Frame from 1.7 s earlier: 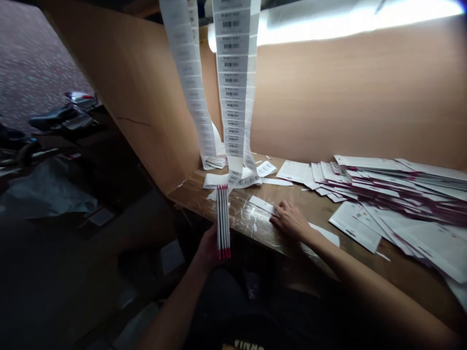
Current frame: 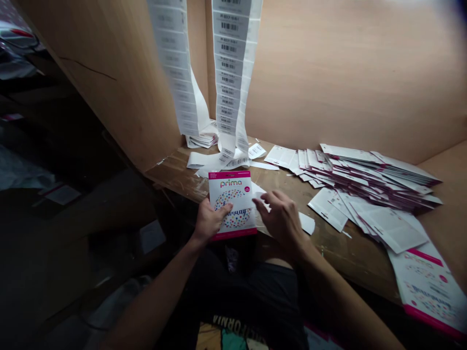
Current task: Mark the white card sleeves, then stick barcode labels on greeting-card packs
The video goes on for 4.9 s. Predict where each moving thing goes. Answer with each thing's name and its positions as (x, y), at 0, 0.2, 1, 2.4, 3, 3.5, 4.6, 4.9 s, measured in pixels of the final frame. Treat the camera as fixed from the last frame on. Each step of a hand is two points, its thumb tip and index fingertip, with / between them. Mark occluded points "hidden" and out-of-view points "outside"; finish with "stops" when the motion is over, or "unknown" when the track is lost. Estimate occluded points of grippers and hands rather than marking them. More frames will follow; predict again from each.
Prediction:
stack of pink-and-white birthday packs: (232, 204) (237, 206) (252, 217) (172, 193) (228, 170) hidden (243, 180) (245, 182)
white paper sleeve strip: (247, 201) (243, 205) (214, 219) (173, 190) (227, 168) hidden (241, 177) (243, 179)
long barcode label strip: (228, 102) (228, 102) (228, 102) (222, 84) (237, 100) (249, 105) (258, 124) (264, 127)
small barcode sticker: hidden hidden hidden hidden (247, 202) (250, 213) (255, 217) (261, 215)
left hand: (235, 203)/(228, 197) (238, 203)/(232, 197) (239, 215)/(241, 212) (174, 192)/(166, 187) (227, 170)/(220, 165) unknown
right hand: (256, 197)/(260, 199) (250, 203)/(254, 208) (261, 214)/(256, 209) (219, 156)/(219, 157) (253, 201)/(261, 197) (256, 213)/(255, 209) (262, 217)/(261, 213) (265, 220)/(263, 221)

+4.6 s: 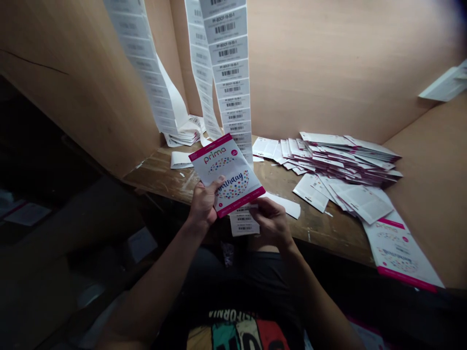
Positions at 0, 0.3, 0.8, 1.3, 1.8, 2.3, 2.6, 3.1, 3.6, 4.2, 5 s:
stack of pink-and-white birthday packs: (227, 176) (229, 178) (220, 180) (238, 202) (406, 257) (410, 253) stops
stack of pink-and-white birthday packs: (365, 201) (365, 201) (365, 201) (365, 201) (365, 201) (365, 201) (366, 184) (379, 154) (311, 176) (302, 192) (280, 205)
white paper sleeve strip: (226, 173) (228, 175) (220, 182) (239, 203) (405, 257) hidden hidden hidden hidden hidden hidden
long barcode label strip: (236, 117) (242, 120) (201, 95) stops
small barcode sticker: (244, 211) (249, 209) (261, 203) (250, 199) (408, 257) hidden hidden hidden hidden hidden hidden
left hand: (226, 175)/(219, 169) (229, 177)/(221, 171) (227, 183)/(221, 177) (252, 204)/(243, 200) (280, 224)/(278, 225) (275, 228)/(275, 230) (276, 226)/(276, 229) (288, 177)/(280, 158) (267, 184)/(259, 181) (268, 208)/(257, 195) (257, 214)/(256, 209)
right hand: (250, 210)/(249, 206) (254, 213)/(252, 213) (270, 203)/(272, 204) (261, 198)/(262, 198) (429, 257)/(433, 262) (352, 204)/(349, 188) (351, 197)/(344, 191) (346, 177)/(344, 176) (315, 189)/(307, 189) (313, 200)/(312, 198) (288, 195)/(283, 193)

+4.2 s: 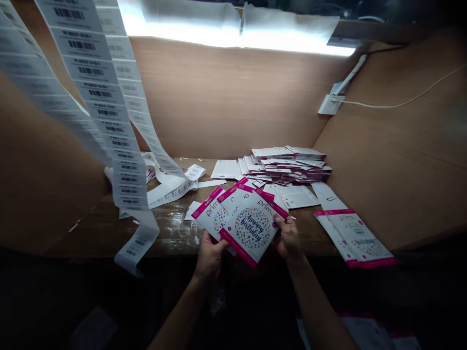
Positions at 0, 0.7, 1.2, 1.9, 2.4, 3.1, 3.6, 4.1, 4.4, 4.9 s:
stack of pink-and-white birthday packs: (244, 224) (233, 240) (215, 224) (217, 216) (224, 224) (161, 262) (158, 274) (162, 269) (162, 278) (171, 276)
white paper sleeve strip: (193, 211) (193, 211) (193, 211) (193, 211) (193, 211) (225, 217) (227, 220) (199, 236) (200, 244) (205, 246)
left hand: (233, 238)/(222, 225) (224, 249)/(224, 241) (209, 227)/(205, 221) (217, 231)/(203, 212) (217, 233)/(207, 218) (158, 263)/(156, 258) (159, 268)/(159, 261) (170, 252)/(172, 244) (180, 255)/(180, 249) (180, 254)/(182, 248)
right hand: (272, 215)/(272, 212) (250, 217)/(247, 215) (284, 178)/(275, 178) (240, 221)/(242, 199) (237, 226)/(233, 209) (218, 213)/(221, 214) (218, 211)/(218, 212) (213, 229)/(215, 232) (218, 229)/(217, 235) (225, 232)/(226, 237)

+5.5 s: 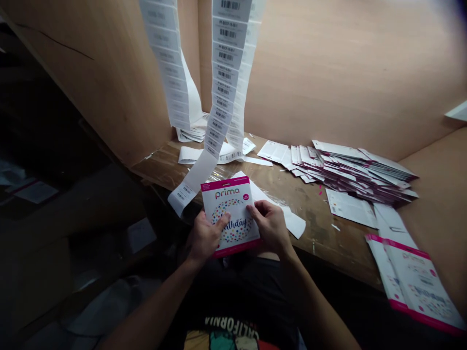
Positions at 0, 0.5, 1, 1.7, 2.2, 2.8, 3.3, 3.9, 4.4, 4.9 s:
stack of pink-and-white birthday packs: (231, 216) (239, 227) (241, 224) (232, 223) (190, 218) (69, 203) (214, 130) (209, 120) (209, 130) (201, 147)
white paper sleeve strip: (237, 211) (203, 214) (212, 221) (231, 218) (178, 214) (13, 201) (210, 131) (210, 120) (209, 130) (198, 146)
long barcode label strip: (221, 105) (221, 105) (221, 105) (221, 105) (221, 105) (192, 81) (232, 62) (226, 64) (216, 79) (211, 103)
small barcode sticker: hidden hidden hidden hidden hidden hidden hidden (241, 259) (253, 253) (255, 228)
left hand: (231, 212)/(223, 205) (229, 226)/(235, 228) (222, 217)/(229, 214) (218, 221)/(222, 218) (186, 216)/(187, 211) (64, 200)/(42, 201) (223, 135)/(213, 130) (219, 119)/(204, 109) (214, 129)/(206, 125) (205, 149)/(202, 146)
right hand: (247, 206)/(248, 211) (254, 213)/(246, 206) (252, 216)/(248, 213) (245, 216)/(239, 210) (209, 197)/(205, 197) (161, 180)/(157, 180) (227, 241)/(227, 228) (244, 258)/(244, 254) (260, 253)/(253, 254) unknown

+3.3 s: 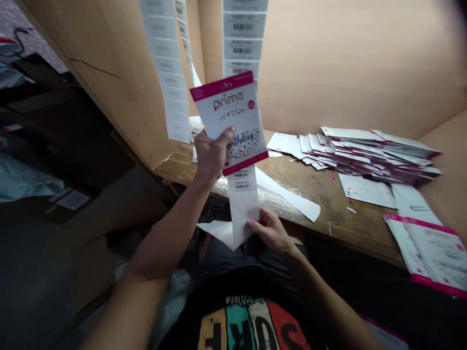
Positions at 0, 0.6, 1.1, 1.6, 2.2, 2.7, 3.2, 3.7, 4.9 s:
stack of pink-and-white birthday packs: (230, 123) (223, 117) (222, 126) (215, 142) (261, 190) (439, 241) (444, 237) stops
stack of pink-and-white birthday packs: (284, 144) (284, 144) (284, 144) (284, 144) (284, 144) (284, 144) (284, 144) (286, 137) (289, 162)
white paper sleeve strip: (229, 124) (221, 116) (220, 124) (215, 140) (257, 191) (437, 241) hidden hidden hidden
long barcode label strip: (242, 63) (234, 66) (225, 78) (236, 78) stops
small barcode sticker: hidden (261, 236) (272, 231) (271, 210) (270, 188) hidden hidden hidden hidden
left hand: (238, 127)/(227, 125) (231, 115)/(215, 107) (226, 125)/(217, 122) (220, 144)/(215, 142) (270, 189)/(259, 186) (301, 211)/(294, 207) (259, 190)/(260, 192) (255, 182)/(256, 185) (279, 164)/(270, 166)
right hand: (248, 221)/(245, 212) (264, 234)/(264, 232) (278, 231)/(272, 232) unknown

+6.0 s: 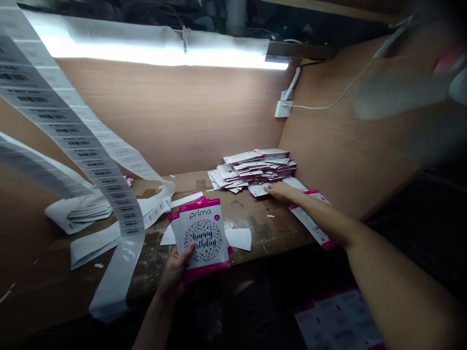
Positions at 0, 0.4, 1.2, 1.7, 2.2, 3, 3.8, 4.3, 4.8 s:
stack of pink-and-white birthday packs: (201, 238) (202, 227) (185, 229) (180, 237) (153, 274) (167, 277) (168, 298) (185, 296) (189, 299)
single pink-and-white birthday pack: (261, 190) (206, 231) hidden hidden hidden hidden hidden hidden hidden
white paper sleeve strip: (187, 199) (187, 199) (187, 199) (187, 199) (188, 199) (191, 244) (179, 276) (149, 338) (153, 349)
left hand: (197, 245)/(196, 238) (197, 237)/(193, 234) (177, 242)/(172, 237) (181, 249)/(166, 246) (144, 279)/(142, 272) (173, 285)/(164, 281) (162, 305)/(163, 286) (162, 303)/(179, 284) (172, 323)/(178, 301)
right hand: (270, 193)/(266, 191) (224, 199)/(221, 200) (212, 173)/(208, 176) (203, 203)/(195, 203) (202, 199)/(200, 201) (185, 305)/(180, 274) (178, 278)/(181, 276) (194, 280)/(196, 273) (200, 284)/(202, 269)

